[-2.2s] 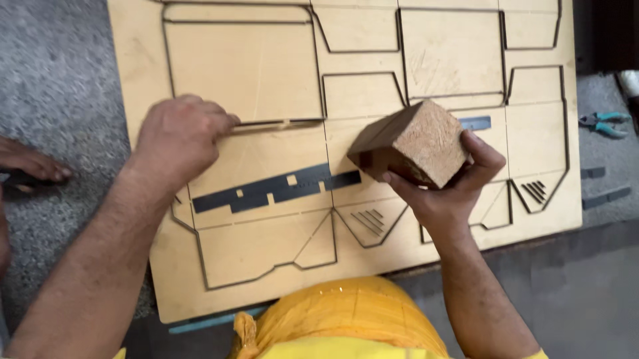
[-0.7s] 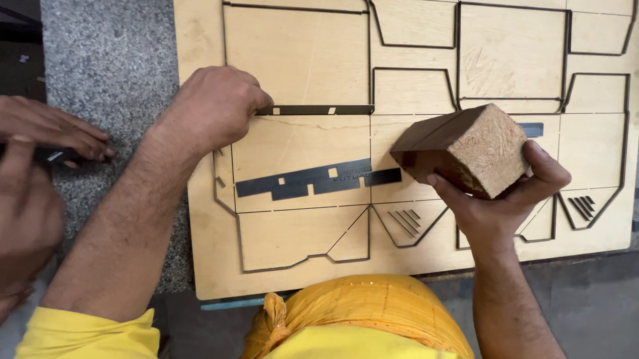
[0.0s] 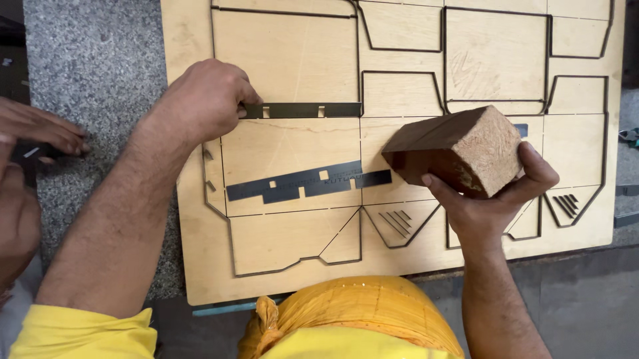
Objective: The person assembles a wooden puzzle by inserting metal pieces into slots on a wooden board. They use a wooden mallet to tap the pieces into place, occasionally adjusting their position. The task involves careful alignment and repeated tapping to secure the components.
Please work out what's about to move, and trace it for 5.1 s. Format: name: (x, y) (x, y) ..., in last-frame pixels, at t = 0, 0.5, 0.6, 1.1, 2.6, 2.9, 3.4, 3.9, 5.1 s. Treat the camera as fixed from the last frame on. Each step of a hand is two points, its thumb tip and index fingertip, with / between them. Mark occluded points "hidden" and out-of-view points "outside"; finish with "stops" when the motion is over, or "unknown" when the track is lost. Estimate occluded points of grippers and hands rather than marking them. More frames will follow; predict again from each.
notched steel rule strip: (293, 111) (287, 111) (290, 110) (288, 111) (289, 111) (289, 102) (288, 121) (302, 72) (291, 116)
left hand: (242, 113)/(253, 107) (236, 110)/(251, 106) (236, 109)/(252, 105) (239, 111)/(251, 102) (233, 105)/(251, 103) (239, 114)/(248, 101) (293, 136)/(296, 114) (298, 91)/(295, 69) (292, 113)/(304, 101)
right hand: (428, 175)/(516, 157) (425, 176)/(516, 160) (425, 176)/(517, 159) (425, 177)/(518, 160) (427, 177)/(519, 162) (428, 176)/(521, 162) (428, 175)/(522, 162) (428, 181)/(521, 166) (434, 182)/(526, 168)

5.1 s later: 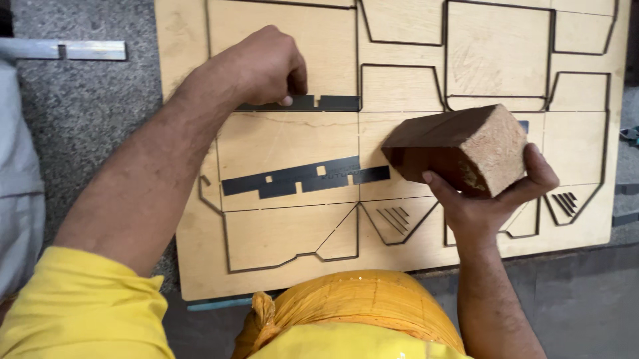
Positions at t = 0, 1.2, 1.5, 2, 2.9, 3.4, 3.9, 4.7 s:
notched steel rule strip: (290, 104) (291, 102) (305, 96) (296, 106) (297, 105) (297, 104) (296, 79) (303, 100)
left hand: (291, 101)/(303, 90) (290, 96)/(304, 88) (289, 97)/(295, 102) (288, 110)/(286, 96) (278, 94)/(305, 100) (283, 94)/(302, 101) (278, 78)/(294, 58) (299, 102)/(306, 95)

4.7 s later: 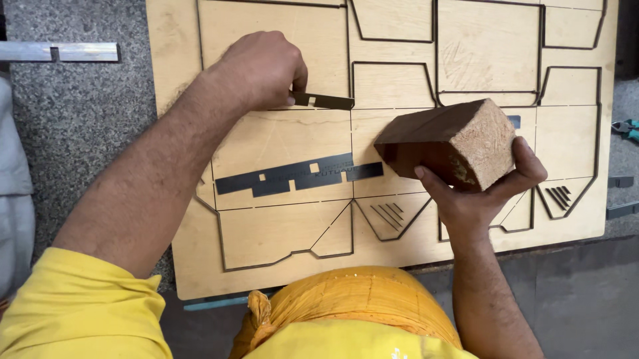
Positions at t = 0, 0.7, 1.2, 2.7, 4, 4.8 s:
wooden block mallet: (448, 145) (448, 146) (451, 145) (438, 226) stops
notched steel rule strip: (291, 99) (285, 102) (287, 102) (282, 92) (298, 112) (289, 120)
small hacksaw blade with wrapped handle: hidden hidden hidden (456, 127) (455, 118) (357, 123)
left hand: (286, 101)/(294, 93) (290, 103)/(294, 93) (292, 104)/(293, 95) (287, 89)/(297, 74) (259, 115)/(263, 118) (236, 132)/(225, 108)
right hand: (422, 169)/(512, 150) (423, 169)/(513, 150) (425, 168)/(516, 151) (459, 143)/(464, 132) (454, 118)/(451, 113) (351, 126)/(347, 112)

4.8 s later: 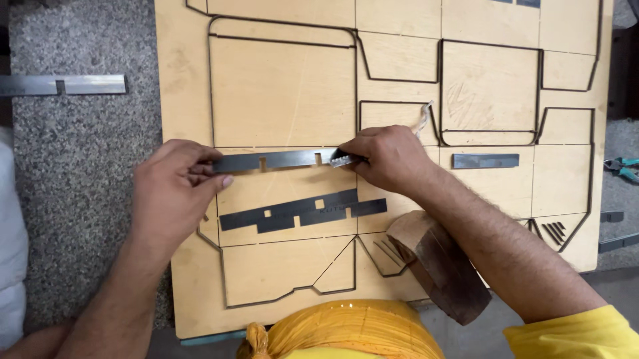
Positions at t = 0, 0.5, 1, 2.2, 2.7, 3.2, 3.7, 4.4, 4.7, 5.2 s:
wooden block mallet: (439, 265) (439, 265) (439, 265) (439, 265) (439, 265) (439, 265) (439, 265) (439, 265) (439, 265) (423, 263)
notched steel rule strip: (285, 160) (283, 157) (285, 160) (286, 160) (283, 163) (277, 163) (263, 163) (268, 170) (247, 166) (237, 165)
notched steel rule strip: (290, 208) (290, 208) (290, 208) (290, 208) (290, 208) (290, 208) (290, 208) (290, 208) (290, 208) (283, 220)
small hacksaw blade with wrapped handle: (354, 159) (349, 165) (350, 168) (336, 152) (328, 161) hidden hidden (367, 141) (392, 170) (392, 170)
left hand: (230, 175)/(218, 151) (230, 170)/(225, 161) (223, 169)/(236, 158) (225, 173)/(241, 159) (224, 176)/(237, 168) (225, 179)/(234, 173) (226, 178)/(232, 177) (201, 172)/(212, 169) (179, 170)/(184, 166) (247, 236)/(234, 215)
right hand: (348, 162)/(344, 148) (354, 162)/(344, 149) (358, 166)/(345, 151) (355, 156)/(332, 146) (354, 165)/(329, 166) (283, 159)/(264, 150) (287, 164)/(260, 155) (381, 141)/(382, 106) (448, 214)/(457, 190) (412, 292)/(439, 247)

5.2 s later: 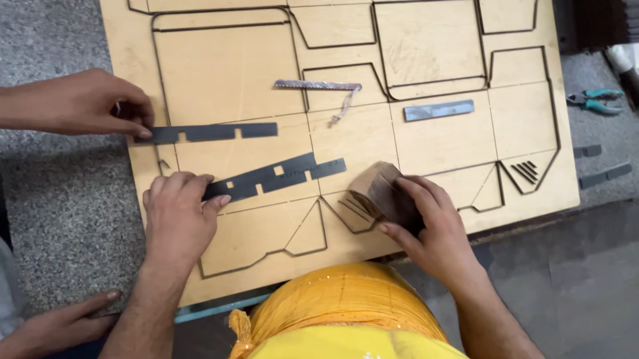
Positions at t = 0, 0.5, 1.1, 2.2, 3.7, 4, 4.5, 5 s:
wooden block mallet: (391, 199) (398, 206) (377, 184) (450, 199) stops
notched steel rule strip: (255, 177) (267, 184) (254, 158) (305, 202) stops
left hand: (225, 199)/(211, 181) (231, 201)/(212, 182) (209, 178)/(200, 162) (242, 213)/(261, 205) (262, 218)/(263, 213) (255, 218)/(259, 212) (240, 217)/(259, 212) (239, 214)/(260, 208)
right hand: (383, 226)/(402, 180) (393, 233)/(417, 190) (370, 208)/(391, 169) (366, 197)/(359, 180) (366, 195)/(355, 189) (363, 194)/(354, 188) (377, 198)/(359, 177) (372, 199)/(358, 187)

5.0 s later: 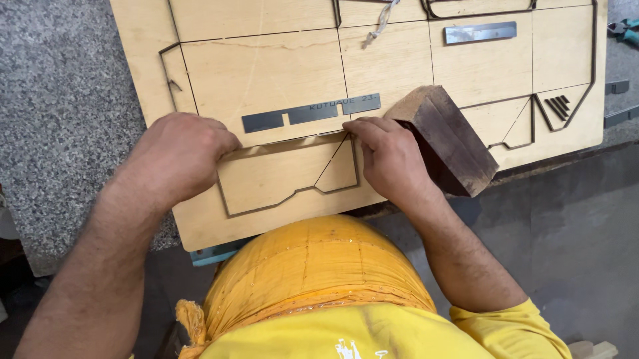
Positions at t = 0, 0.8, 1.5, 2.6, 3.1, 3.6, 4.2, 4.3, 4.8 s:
wooden block mallet: (444, 140) (444, 140) (444, 140) (444, 140) (444, 140) (438, 142) (421, 136) stops
notched steel rule strip: (285, 145) (288, 146) (287, 147) (294, 142) (290, 134) (294, 136) (290, 123) (290, 122) (262, 65)
left hand: (210, 153)/(235, 148) (217, 159)/(237, 153) (233, 157)/(240, 152) (221, 157)/(239, 152) (227, 146)/(240, 140) (257, 142)/(248, 120) (288, 131)/(276, 120) (286, 130)/(274, 120) (242, 65)/(254, 59)
right hand: (363, 138)/(348, 124) (358, 132)/(347, 122) (358, 133)/(348, 124) (364, 131)/(352, 120) (373, 149)/(373, 129) (446, 160)/(481, 125) (414, 164)/(460, 109) (413, 161)/(460, 108) (416, 159)/(459, 103)

